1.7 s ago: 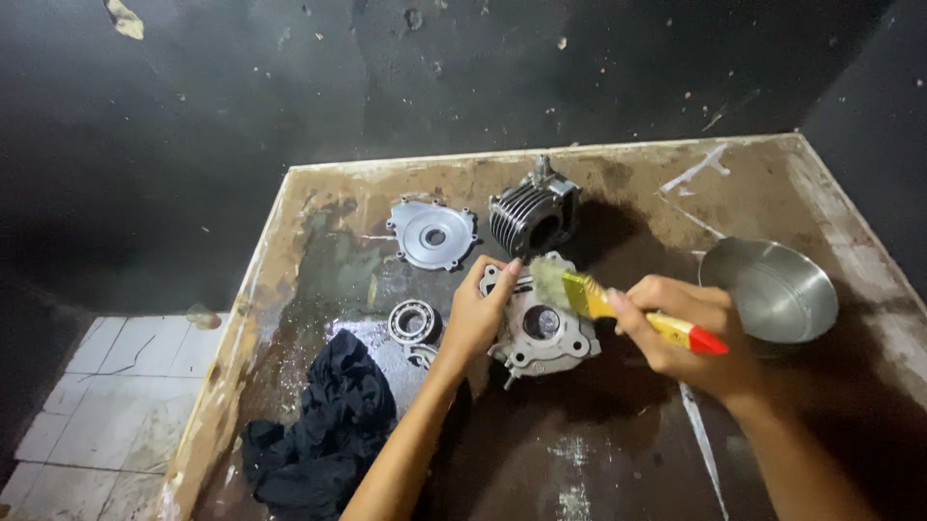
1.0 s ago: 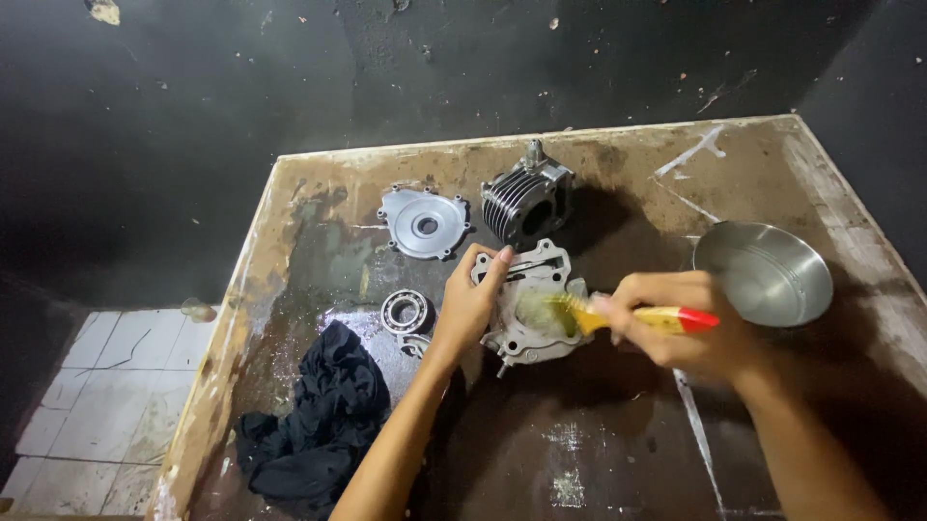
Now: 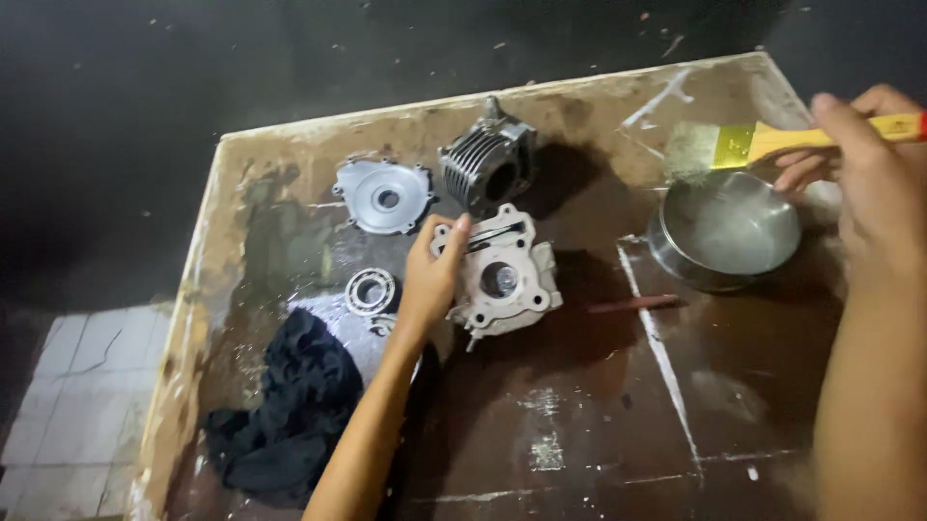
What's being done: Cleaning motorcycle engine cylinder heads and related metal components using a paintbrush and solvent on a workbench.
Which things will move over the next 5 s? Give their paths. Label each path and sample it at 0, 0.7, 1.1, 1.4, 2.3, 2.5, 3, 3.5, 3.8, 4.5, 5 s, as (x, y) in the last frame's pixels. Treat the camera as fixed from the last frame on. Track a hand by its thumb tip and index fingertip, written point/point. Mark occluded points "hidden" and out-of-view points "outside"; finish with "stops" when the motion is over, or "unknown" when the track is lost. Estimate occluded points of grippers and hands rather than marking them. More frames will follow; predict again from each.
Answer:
yellow paintbrush with red tip: (794, 140) (576, 258) (586, 253) (585, 258) (534, 262) (526, 276) (525, 283) (554, 309) (575, 290) (593, 246) (595, 246)
left hand: (464, 223)/(463, 239) (464, 222)/(463, 236) (464, 222)/(464, 237) (460, 221)/(465, 236) (424, 222)/(469, 231) stops
right hand: (811, 105)/(816, 137) (572, 260)/(577, 267) (577, 256)/(585, 267) (582, 243)/(577, 251) (536, 252)/(541, 263) (530, 279)/(533, 287) (523, 291)/(523, 290) (551, 309)/(554, 319) (572, 288)/(575, 297) (589, 252)/(583, 251) (594, 246)/(591, 253)

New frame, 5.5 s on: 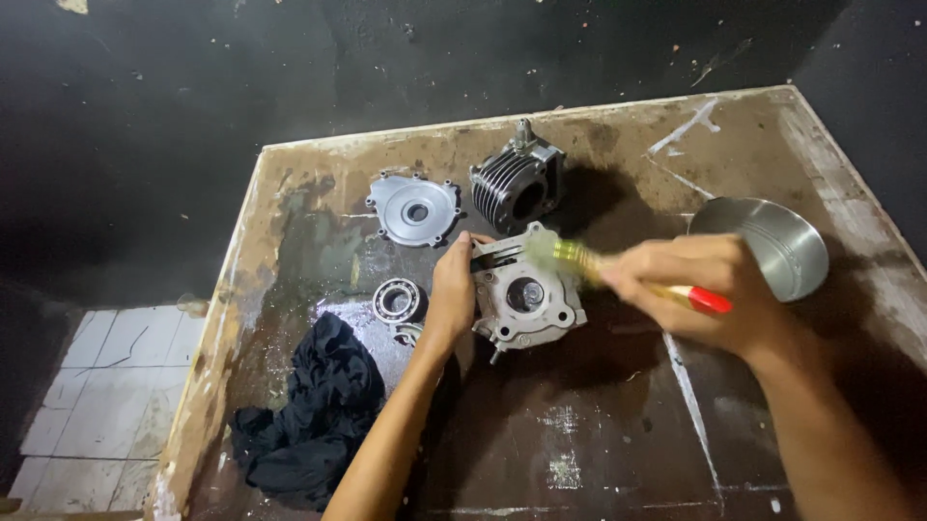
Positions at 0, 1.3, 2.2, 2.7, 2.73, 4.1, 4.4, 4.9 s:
yellow paintbrush with red tip: (623, 275) (659, 286) (591, 290) (562, 298) (560, 296) (619, 294) (619, 290) (617, 283)
right hand: (622, 280)/(623, 286) (647, 294)/(644, 293) (580, 301)/(588, 295) (564, 323)/(557, 311) (561, 325)/(554, 314) (613, 310)/(609, 303) (612, 302)/(613, 304) (613, 303)/(603, 288)

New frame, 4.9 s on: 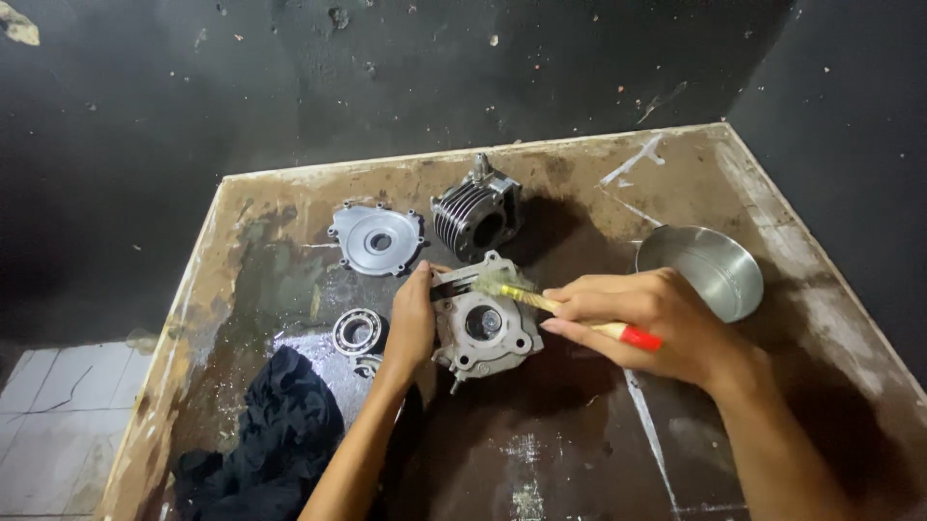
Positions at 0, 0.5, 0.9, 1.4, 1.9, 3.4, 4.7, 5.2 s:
yellow paintbrush with red tip: (562, 310) (560, 317) (567, 317) (571, 335) (558, 308) (696, 212) (559, 317) (552, 332)
right hand: (559, 329)/(550, 314) (555, 327)/(552, 319) (558, 315)/(568, 320) (564, 331)/(573, 340) (549, 316)/(542, 307) (716, 180)/(719, 216) (551, 319)/(551, 319) (547, 341)/(534, 332)

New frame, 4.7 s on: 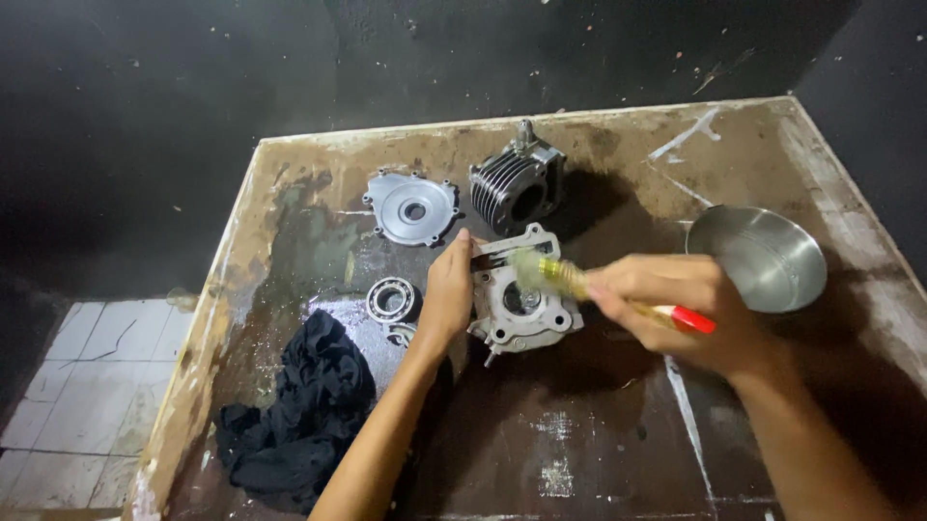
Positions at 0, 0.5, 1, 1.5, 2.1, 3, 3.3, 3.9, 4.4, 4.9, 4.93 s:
yellow paintbrush with red tip: (608, 295) (599, 310) (555, 307) (553, 283) (540, 298) (567, 279) (576, 272) (595, 288) (603, 293) (609, 283) (607, 296)
right hand: (600, 297)/(600, 297) (593, 320)/(580, 309) (557, 328)/(547, 315) (555, 301)/(555, 294) (538, 310)/(528, 299) (566, 289)/(569, 277) (574, 280)/(579, 270) (587, 288)/(593, 287) (594, 283)/(606, 292) (604, 279)/(612, 289) (602, 284)/(612, 293)

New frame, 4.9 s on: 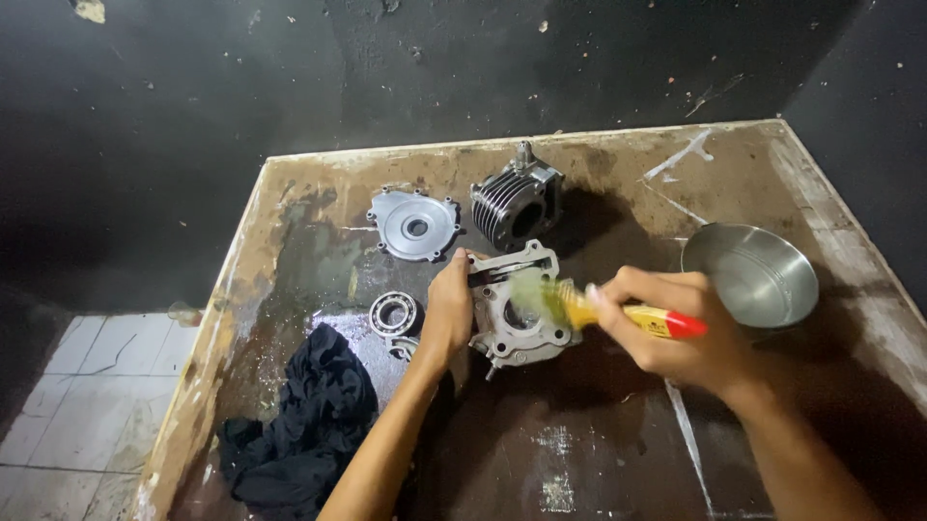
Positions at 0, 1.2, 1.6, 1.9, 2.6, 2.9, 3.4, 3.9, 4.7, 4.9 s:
yellow paintbrush with red tip: (605, 311) (612, 286) (598, 332) (610, 295) (613, 288) (621, 290) (783, 250) (844, 227) (643, 312) (638, 288)
right hand: (601, 300)/(610, 309) (612, 289)/(606, 282) (591, 323)/(600, 333) (606, 299)/(604, 295) (608, 286)/(610, 287) (615, 296)/(608, 289) (755, 233)/(773, 246) (825, 213)/(837, 234) (638, 312)/(634, 311) (638, 296)/(630, 292)

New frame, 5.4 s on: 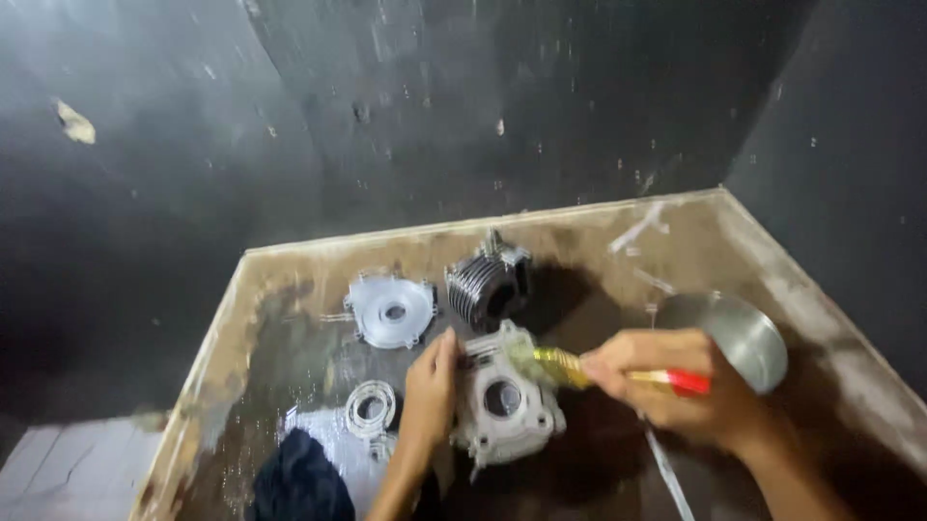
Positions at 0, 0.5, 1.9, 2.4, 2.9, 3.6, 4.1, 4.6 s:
yellow paintbrush with red tip: (605, 373) (592, 384) (545, 411) (552, 374) (563, 390) (587, 368) (714, 326) (765, 291)
right hand: (599, 373)/(594, 364) (595, 380)/(583, 370) (560, 415)/(549, 407) (553, 386)/(545, 373) (564, 382)/(563, 382) (581, 375)/(577, 379) (693, 312)/(718, 334) (745, 270)/(756, 286)

